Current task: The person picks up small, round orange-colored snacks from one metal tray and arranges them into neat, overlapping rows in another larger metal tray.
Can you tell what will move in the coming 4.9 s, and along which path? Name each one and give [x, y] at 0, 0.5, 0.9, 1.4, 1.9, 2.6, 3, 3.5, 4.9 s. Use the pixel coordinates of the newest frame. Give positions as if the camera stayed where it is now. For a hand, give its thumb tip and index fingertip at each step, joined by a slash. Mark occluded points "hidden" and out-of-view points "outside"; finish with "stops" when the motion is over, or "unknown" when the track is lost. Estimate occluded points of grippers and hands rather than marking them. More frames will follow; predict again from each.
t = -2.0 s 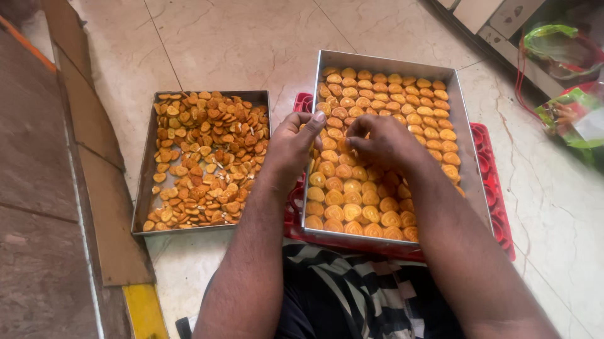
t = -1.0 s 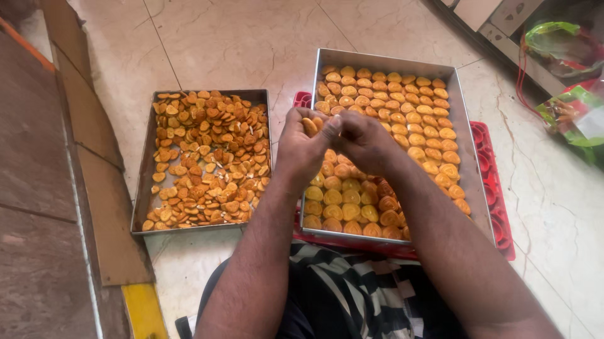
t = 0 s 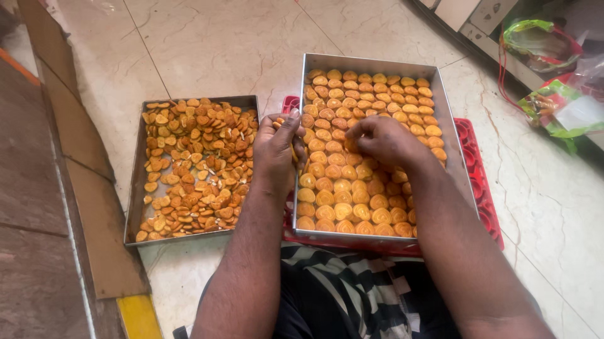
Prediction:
handful of round orange snacks: [291, 143] [290, 141] [296, 144] [317, 135] [312, 134] [307, 134] [304, 132] [336, 159] [310, 155]
round orange snack: hidden hidden hidden [328, 132] [358, 115] [366, 147] [363, 150] hidden [363, 150]
round orange snack: hidden hidden hidden hidden hidden hidden hidden [345, 135] [380, 150]
left hand: [293, 113]/[288, 120] [293, 114]/[290, 120] [294, 111]/[294, 122] [335, 123]/[318, 114] [330, 124]/[324, 129] [325, 123]/[318, 128] [323, 121]/[318, 126] [323, 123]/[335, 117] [314, 121]/[319, 131]
right hand: [356, 144]/[349, 137] [356, 145]/[351, 141] [347, 143]/[344, 131] [329, 148]/[323, 132] [362, 119]/[360, 106] [374, 145]/[371, 140] [371, 148]/[371, 144] [353, 148]/[349, 129] [384, 145]/[384, 138]

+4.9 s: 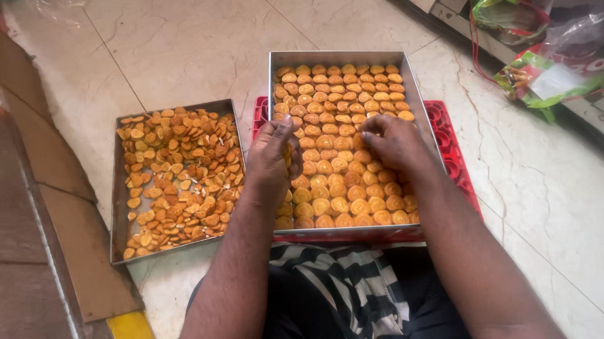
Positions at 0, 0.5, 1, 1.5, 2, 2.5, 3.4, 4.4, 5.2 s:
handful of round orange snacks: [287, 153] [280, 151] [274, 147] [279, 152] [291, 160] [311, 151] [324, 183] [305, 173] [309, 173]
round orange snack: hidden hidden hidden hidden hidden [312, 137] [375, 161] [405, 128] [380, 139]
left hand: [286, 119]/[294, 128] [263, 115]/[283, 123] [237, 117]/[269, 118] [247, 113]/[279, 119] [293, 121]/[289, 127] [313, 135]/[313, 129] [318, 141]/[336, 152] [311, 139]/[313, 145] [317, 139]/[315, 147]
right hand: [364, 135]/[364, 128] [360, 142]/[363, 138] [361, 141]/[363, 137] [363, 144]/[365, 133] [372, 169]/[375, 153] [375, 183]/[377, 167] [380, 170]/[376, 155] [399, 134]/[395, 122] [386, 136]/[390, 134]

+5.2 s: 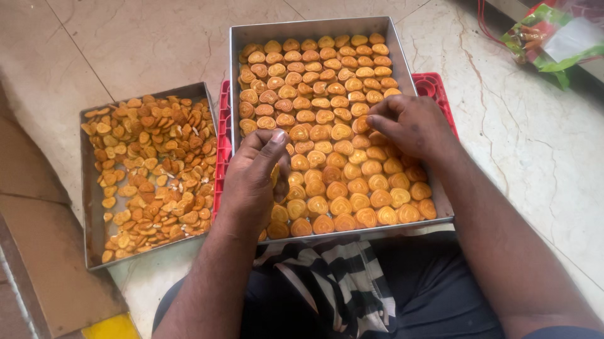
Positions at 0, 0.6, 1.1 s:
handful of round orange snacks: [276, 172] [270, 170] [314, 182]
left hand: [280, 133]/[282, 142] [261, 126]/[281, 137] [292, 154]/[302, 130]
right hand: [370, 120]/[375, 116] [366, 132]/[373, 129] [335, 198]/[328, 175]

